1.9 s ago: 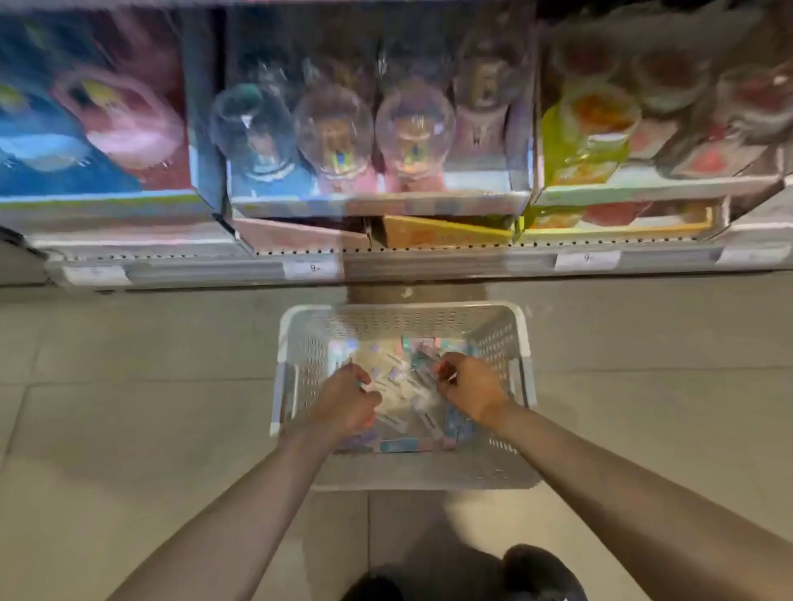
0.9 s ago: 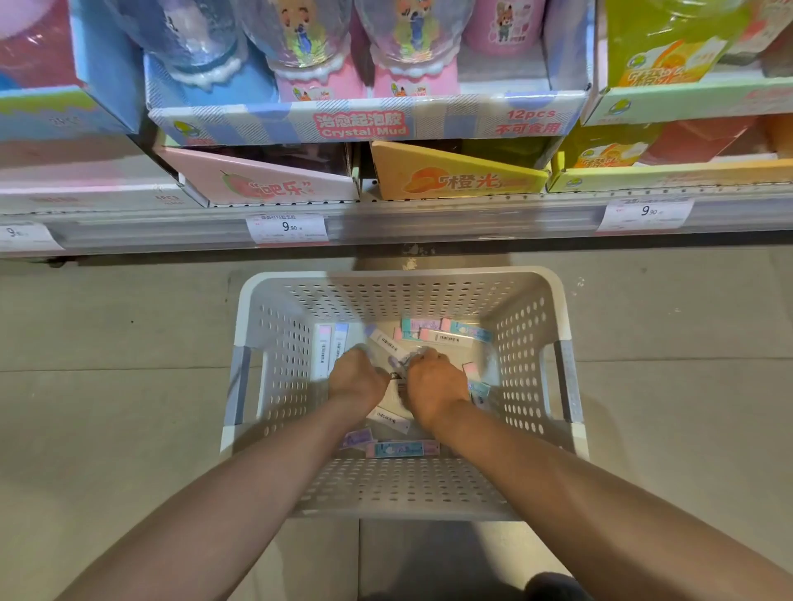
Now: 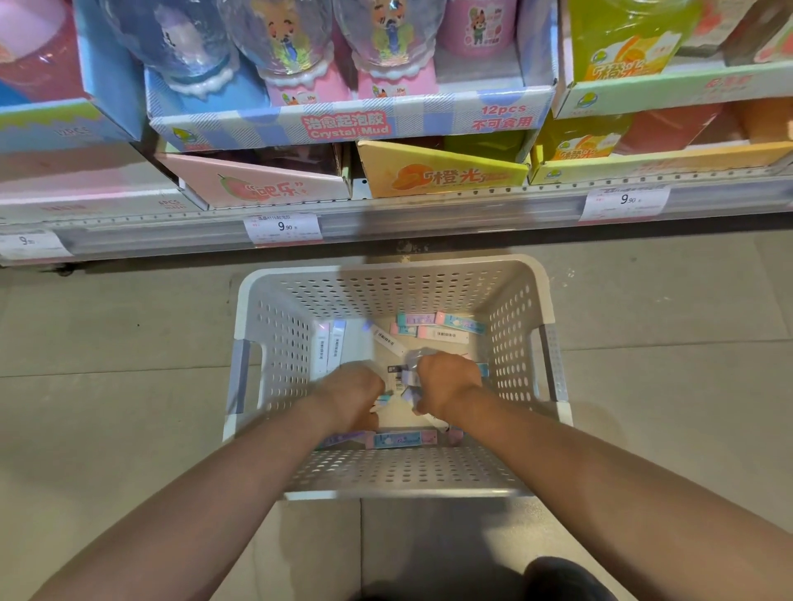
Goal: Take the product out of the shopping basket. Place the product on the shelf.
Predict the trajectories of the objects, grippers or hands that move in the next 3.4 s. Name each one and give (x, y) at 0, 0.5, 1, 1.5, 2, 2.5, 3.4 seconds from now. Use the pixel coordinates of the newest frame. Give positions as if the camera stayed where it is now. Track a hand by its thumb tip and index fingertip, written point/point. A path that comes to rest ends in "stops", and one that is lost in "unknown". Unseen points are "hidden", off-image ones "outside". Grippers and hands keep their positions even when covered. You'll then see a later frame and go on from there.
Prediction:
bunch of pastel erasers: (383, 398) (354, 394) (360, 413) (342, 353) hidden hidden hidden
bunch of pastel erasers: (411, 382) (399, 386) (399, 380) (404, 328) hidden hidden hidden
left hand: (374, 407)/(373, 404) (338, 396)/(355, 385) (347, 424)/(360, 399) (346, 372)/(346, 371) unknown
right hand: (416, 396)/(426, 368) (403, 390)/(408, 368) (399, 389)/(405, 365) (398, 347)/(393, 356) unknown

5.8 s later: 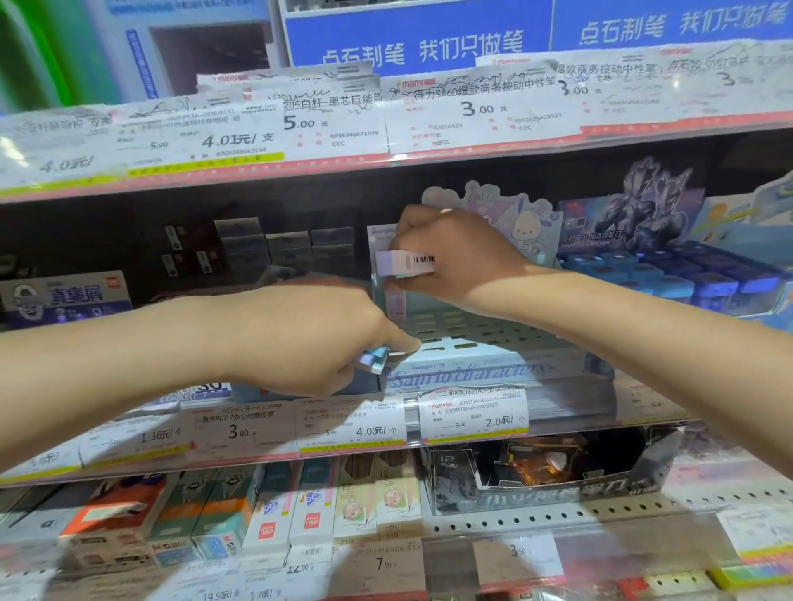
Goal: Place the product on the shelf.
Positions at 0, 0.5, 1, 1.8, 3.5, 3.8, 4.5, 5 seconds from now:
bunch of pastel erasers: (374, 359) (374, 362) (374, 364) (331, 293) hidden (336, 358) (331, 277) (341, 338)
bunch of pastel erasers: (404, 263) (407, 260) (410, 267) (430, 295) (407, 253) (419, 261) hidden hidden
teal-tipped lilac eraser: hidden hidden hidden (430, 315) (394, 293) (399, 298) (403, 305) hidden
purple-tipped pink eraser: hidden hidden hidden hidden hidden hidden (441, 268) (411, 289)
right hand: (390, 280)/(398, 276) (394, 274)/(421, 280) (397, 289)/(420, 289) (386, 283)/(377, 299) (379, 278)/(391, 248) (388, 274)/(419, 274) (408, 249)/(404, 274) (395, 267)/(376, 240)

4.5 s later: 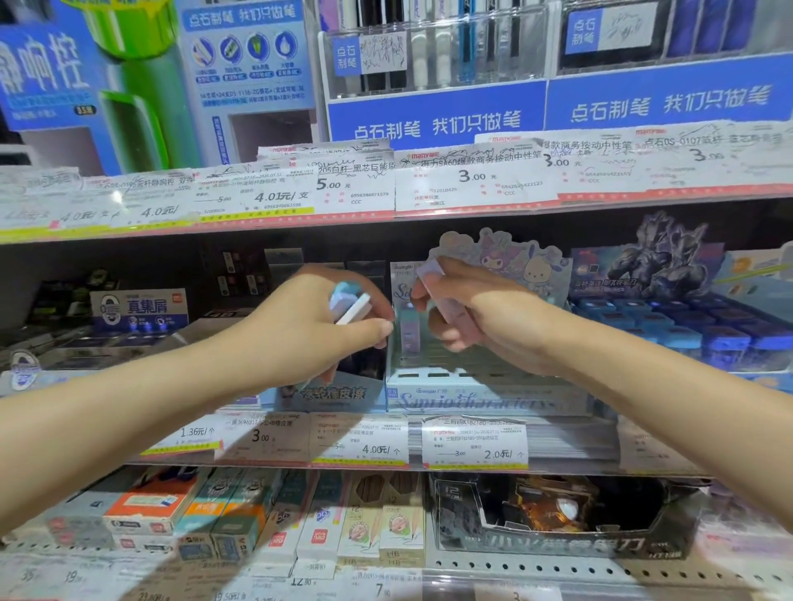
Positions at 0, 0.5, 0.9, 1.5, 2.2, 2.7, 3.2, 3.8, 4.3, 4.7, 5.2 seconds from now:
bunch of pastel erasers: (349, 305) (355, 360) (353, 375) (355, 355) (335, 379) (319, 306) (345, 344) (344, 399) (343, 395) (359, 329) (319, 383)
purple-tipped pink eraser: (447, 304) (422, 321) (406, 324) (409, 338) (410, 343) (411, 347) (411, 347) hidden hidden hidden hidden
teal-tipped lilac eraser: hidden hidden hidden hidden (358, 341) (402, 327) (425, 313) (405, 333) (407, 343) stops
left hand: (389, 319)/(391, 323) (352, 359)/(396, 336) (351, 368)/(413, 335) (360, 363)/(402, 333) (381, 272)/(415, 327) (382, 317)/(372, 346) (339, 359)/(380, 330) (319, 370)/(416, 356) (341, 380)/(399, 349) (400, 369)/(377, 377) (380, 280)/(395, 338)
right hand: (419, 285)/(414, 307) (409, 300)/(394, 275) (393, 308)/(388, 292) (431, 303)/(392, 303) (379, 316)/(387, 310) (412, 321)/(410, 300) (421, 305)/(384, 269) (401, 332)/(387, 301) (431, 321)/(392, 322) (411, 298)/(387, 285) (416, 288)/(423, 283)

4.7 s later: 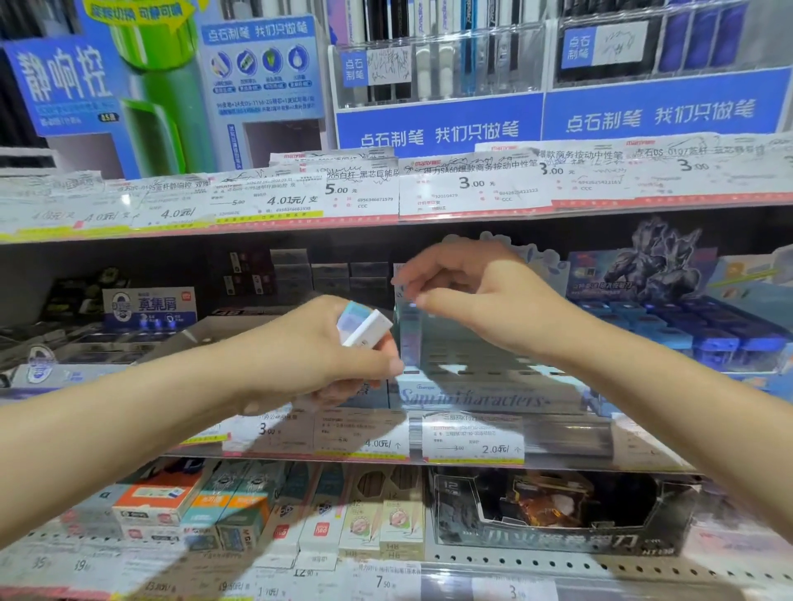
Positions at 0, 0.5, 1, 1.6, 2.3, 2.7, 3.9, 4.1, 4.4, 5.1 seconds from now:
bunch of pastel erasers: (363, 326) (325, 377) (337, 295) (345, 337) (351, 373) (346, 372) (345, 364) (345, 357) (337, 352) (362, 347)
pink-tipped blue eraser: hidden (394, 305) (399, 325) (411, 327) (410, 347) (414, 349) hidden hidden (412, 346) (412, 346)
teal-tipped lilac eraser: hidden hidden hidden hidden hidden hidden (383, 296) (393, 312) (414, 279) (456, 299)
left hand: (402, 365)/(380, 372) (384, 279)/(397, 335) (398, 307)/(364, 350) (349, 348)/(423, 326) (337, 371)/(411, 356) (334, 366)/(410, 357) (408, 365)/(423, 366) (427, 346)/(433, 352) (402, 303)/(413, 339) (363, 344)/(428, 329)
right hand: (413, 298)/(390, 284) (418, 288)/(425, 283) (407, 344)/(402, 305) (400, 334)/(387, 286) (415, 332)/(398, 342) (428, 321)/(401, 318) (378, 315)/(373, 314) (401, 293)/(393, 297) (428, 270)/(421, 262) (449, 292)/(445, 276)

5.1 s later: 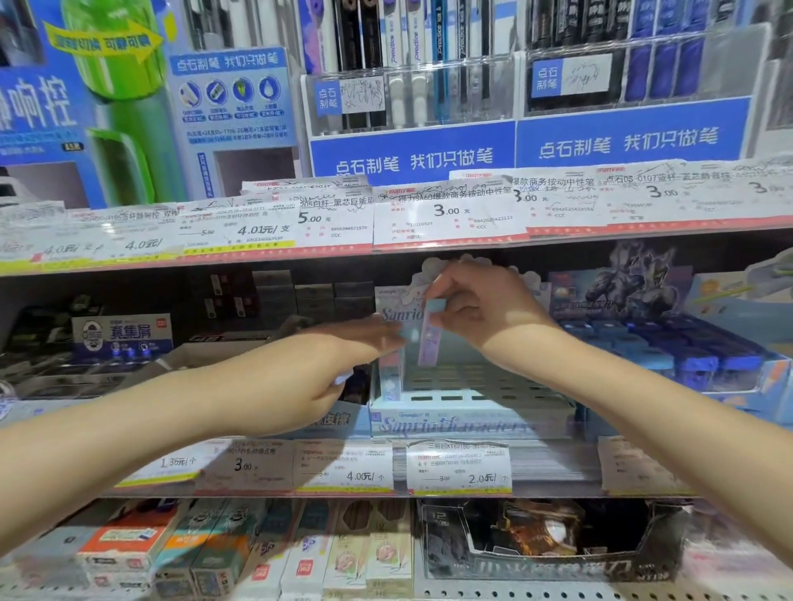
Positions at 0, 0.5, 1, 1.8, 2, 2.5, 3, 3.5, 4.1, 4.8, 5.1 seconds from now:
bunch of pastel erasers: (342, 375) (342, 368) (340, 367) (338, 345) (337, 340) (340, 368) hidden hidden hidden hidden hidden
teal-tipped lilac eraser: (431, 332) (424, 334) (420, 334) (425, 355) (429, 359) (429, 359) (429, 359) (429, 359) hidden hidden hidden
purple-tipped pink eraser: hidden hidden hidden hidden hidden hidden (379, 359) (410, 324) (424, 340) (422, 353) (421, 356)
left hand: (343, 372)/(410, 354) (340, 367)/(415, 343) (338, 376)/(424, 355) (340, 359)/(415, 338) (360, 337)/(409, 318) (336, 383)/(358, 359) (324, 407)/(354, 386) (384, 336)/(422, 328) (345, 400)/(411, 324) (355, 371)/(395, 323) (362, 376)/(399, 338)
right hand: (431, 315)/(425, 301) (420, 318)/(409, 308) (420, 315)/(406, 301) (441, 334)/(408, 322) (450, 307)/(406, 281) (353, 318)/(346, 305) (379, 324)/(375, 312) (414, 305)/(413, 273) (417, 323)/(418, 307) (421, 332)/(415, 338) (424, 330)/(408, 329)

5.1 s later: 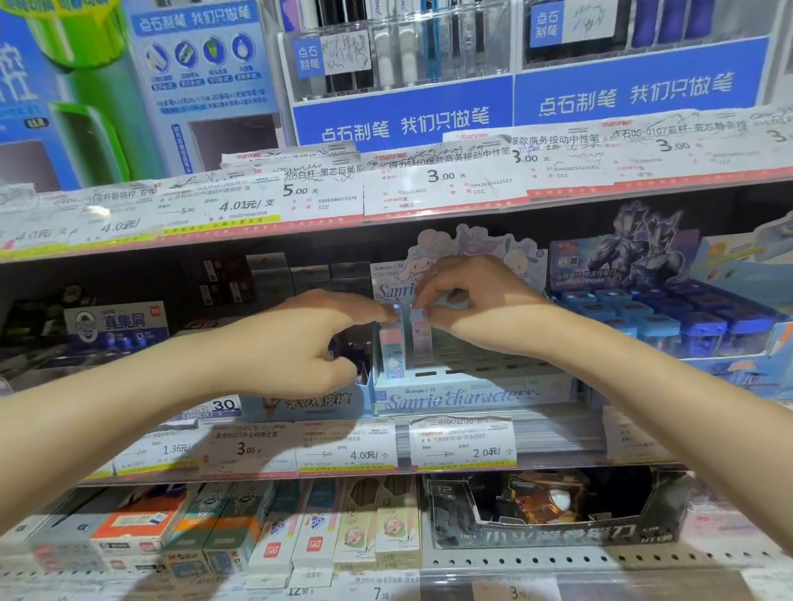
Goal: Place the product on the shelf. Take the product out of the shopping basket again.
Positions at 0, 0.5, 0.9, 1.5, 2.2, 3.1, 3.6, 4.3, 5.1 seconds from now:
left hand: (361, 356)/(398, 315) (421, 342)/(410, 334) (366, 595)/(342, 589) outside outside outside outside outside outside
right hand: (423, 306)/(407, 306) (454, 328)/(441, 304) (419, 538)/(423, 561) outside outside outside outside outside outside

